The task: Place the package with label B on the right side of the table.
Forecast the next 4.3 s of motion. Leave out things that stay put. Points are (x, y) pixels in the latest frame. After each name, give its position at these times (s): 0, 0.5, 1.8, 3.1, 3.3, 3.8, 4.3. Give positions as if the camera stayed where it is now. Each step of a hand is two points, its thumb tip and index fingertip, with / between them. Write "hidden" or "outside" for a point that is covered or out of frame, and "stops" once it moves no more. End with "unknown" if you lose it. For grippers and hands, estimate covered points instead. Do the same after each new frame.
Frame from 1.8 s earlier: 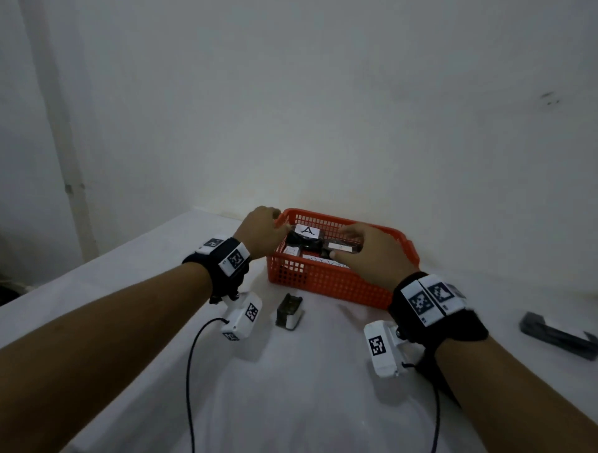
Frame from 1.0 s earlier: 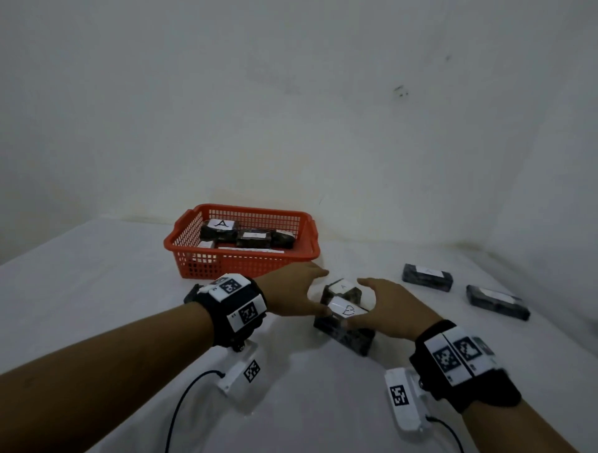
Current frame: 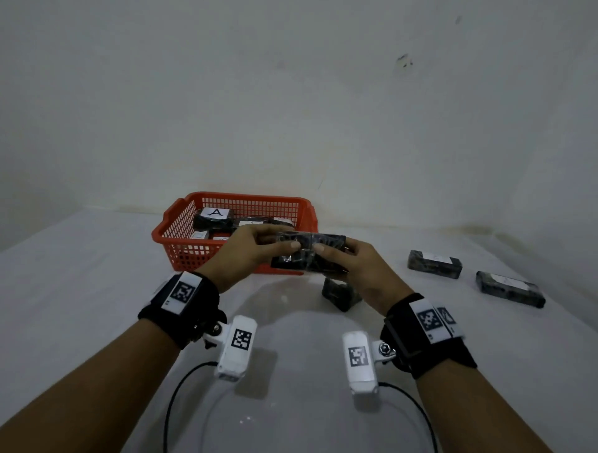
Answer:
large dark wrapped package labeled B: (309, 253) (263, 250) (266, 253) (273, 264) (267, 259) (274, 269) (272, 268)
left hand: (296, 244)/(298, 232) (250, 247)/(256, 241) (253, 275)/(250, 234) (257, 268)/(257, 241) (255, 279)/(252, 238) (260, 268)/(264, 250) (258, 267)/(263, 249)
right hand: (316, 249)/(315, 244) (268, 256)/(274, 243) (284, 247)/(274, 246) (281, 260)/(280, 243) (282, 258)/(278, 248) (281, 260)/(277, 252) (281, 270)/(276, 253)

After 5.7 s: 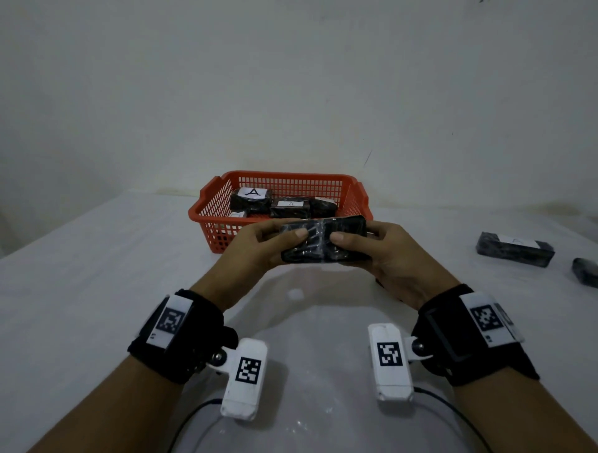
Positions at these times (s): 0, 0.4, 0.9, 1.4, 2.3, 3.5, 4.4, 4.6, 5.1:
large dark wrapped package labeled B: (323, 240) (322, 240) (325, 231) (328, 226) (318, 245) (307, 246) (323, 245) (314, 241) (300, 230)
left hand: (302, 234)/(311, 224) (301, 237)/(307, 221) (301, 256)/(303, 217) (310, 245)/(317, 220) (308, 234)/(319, 223) (302, 237)/(295, 199) (315, 239)/(323, 229) (310, 234)/(320, 236) (276, 207)/(310, 229)
right hand: (338, 237)/(328, 227) (338, 236)/(332, 219) (355, 214)/(344, 195) (339, 227)/(323, 219) (322, 242)/(309, 226) (307, 241)/(314, 216) (325, 234)/(311, 234) (314, 245)/(303, 233) (319, 246)/(318, 228)

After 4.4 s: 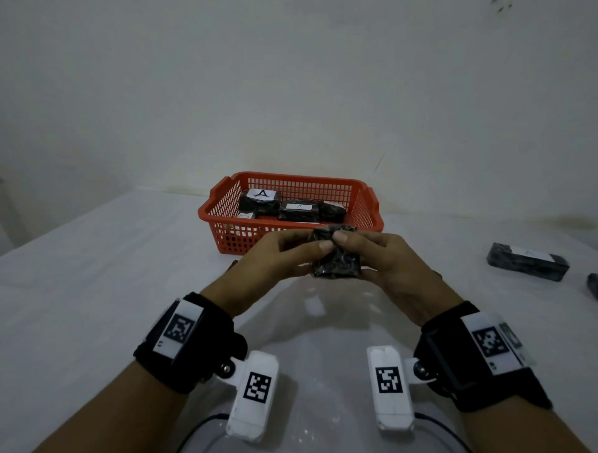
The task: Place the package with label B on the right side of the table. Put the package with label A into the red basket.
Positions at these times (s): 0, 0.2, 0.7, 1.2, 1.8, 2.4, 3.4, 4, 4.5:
large dark wrapped package labeled B: (336, 251) (327, 247) (309, 235) (343, 246) (523, 274) (557, 295) (530, 291) stops
left hand: (328, 244)/(335, 235) (323, 239)/(332, 242) (289, 210)/(322, 234) (325, 230)/(332, 237) (506, 258)/(495, 267) (543, 279)/(522, 278) (449, 235)/(412, 216) (243, 266)/(246, 244) (240, 280)/(235, 275)
right hand: (339, 240)/(323, 239) (327, 250)/(315, 238) (331, 251)/(330, 233) (364, 239)/(356, 243) (561, 260)/(550, 269) (586, 287)/outside (493, 244)/(528, 207) (249, 270)/(272, 211) (250, 277)/(238, 255)

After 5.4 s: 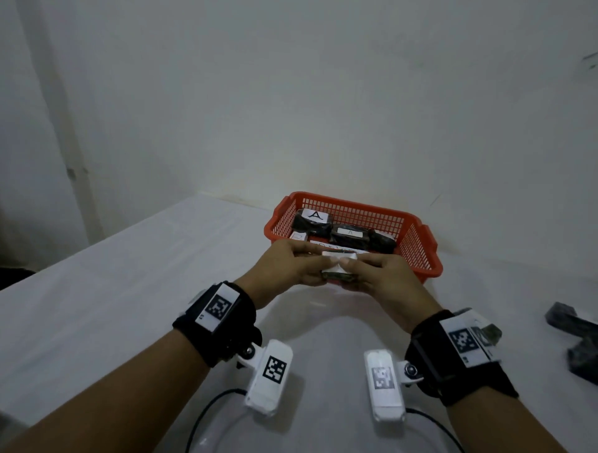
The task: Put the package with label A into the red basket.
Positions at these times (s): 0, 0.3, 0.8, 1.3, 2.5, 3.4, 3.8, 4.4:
small dark package with white label: (339, 266) (352, 263) (362, 269) (359, 277) (361, 277) (364, 274) (361, 274) (359, 269)
left hand: (332, 260)/(332, 254) (345, 256)/(346, 250) (354, 272)/(353, 252) (351, 275)/(354, 265) (350, 273)/(352, 255) (352, 267)/(356, 257) (348, 269)/(352, 259) (353, 275)/(349, 252)
right hand: (343, 260)/(337, 257) (357, 262)/(352, 254) (363, 268)/(356, 262) (365, 274)/(358, 267) (365, 274)/(359, 264) (368, 275)/(363, 263) (365, 275)/(359, 263) (376, 262)/(367, 253)

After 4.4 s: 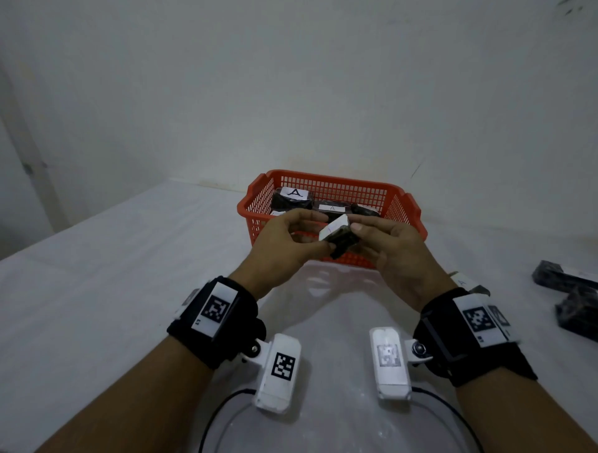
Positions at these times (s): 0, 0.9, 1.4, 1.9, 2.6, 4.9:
left hand: (333, 242)/(327, 220) (332, 236)/(331, 221) (331, 242)/(330, 220) (333, 237)/(332, 213) (341, 240)/(333, 214) (258, 189)/(260, 200)
right hand: (356, 227)/(346, 219) (345, 236)/(334, 236) (341, 243)/(335, 229) (346, 240)/(340, 222) (347, 236)/(335, 231) (324, 221)/(332, 224)

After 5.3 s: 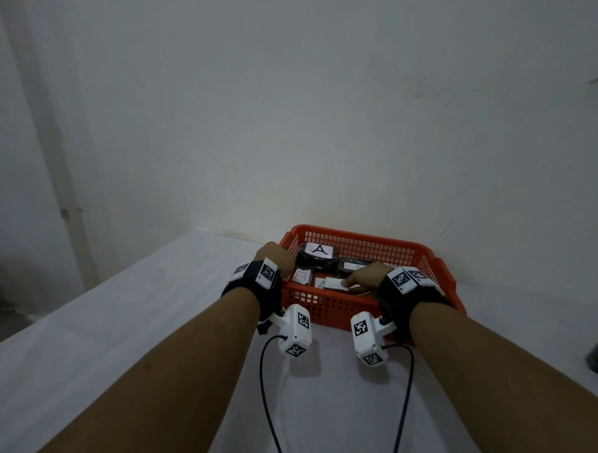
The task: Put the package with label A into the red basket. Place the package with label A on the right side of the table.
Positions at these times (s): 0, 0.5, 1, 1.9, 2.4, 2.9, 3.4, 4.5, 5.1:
small dark package with white label: (335, 284) (323, 283) (322, 283) (332, 285) stops
short dark wrapped package labeled A: (531, 401) (531, 401) (531, 401) (531, 401) (533, 410) (540, 392) (529, 347) (464, 340) (469, 348)
left hand: (287, 256)/(286, 262) (286, 257)/(282, 259) (287, 257)/(285, 264) (442, 298)/(444, 275) (495, 414)/(506, 343) (518, 412)/(508, 353) (500, 339)/(500, 327) (446, 334)/(445, 321) (441, 363)/(437, 309)
right hand: (348, 288)/(351, 286) (324, 288)/(339, 285) (331, 284)/(339, 282) (503, 373)/(514, 314) (536, 442)/(547, 367) (534, 408)/(537, 380) (515, 335)/(496, 331) (458, 350)/(451, 317) (467, 337)/(441, 326)

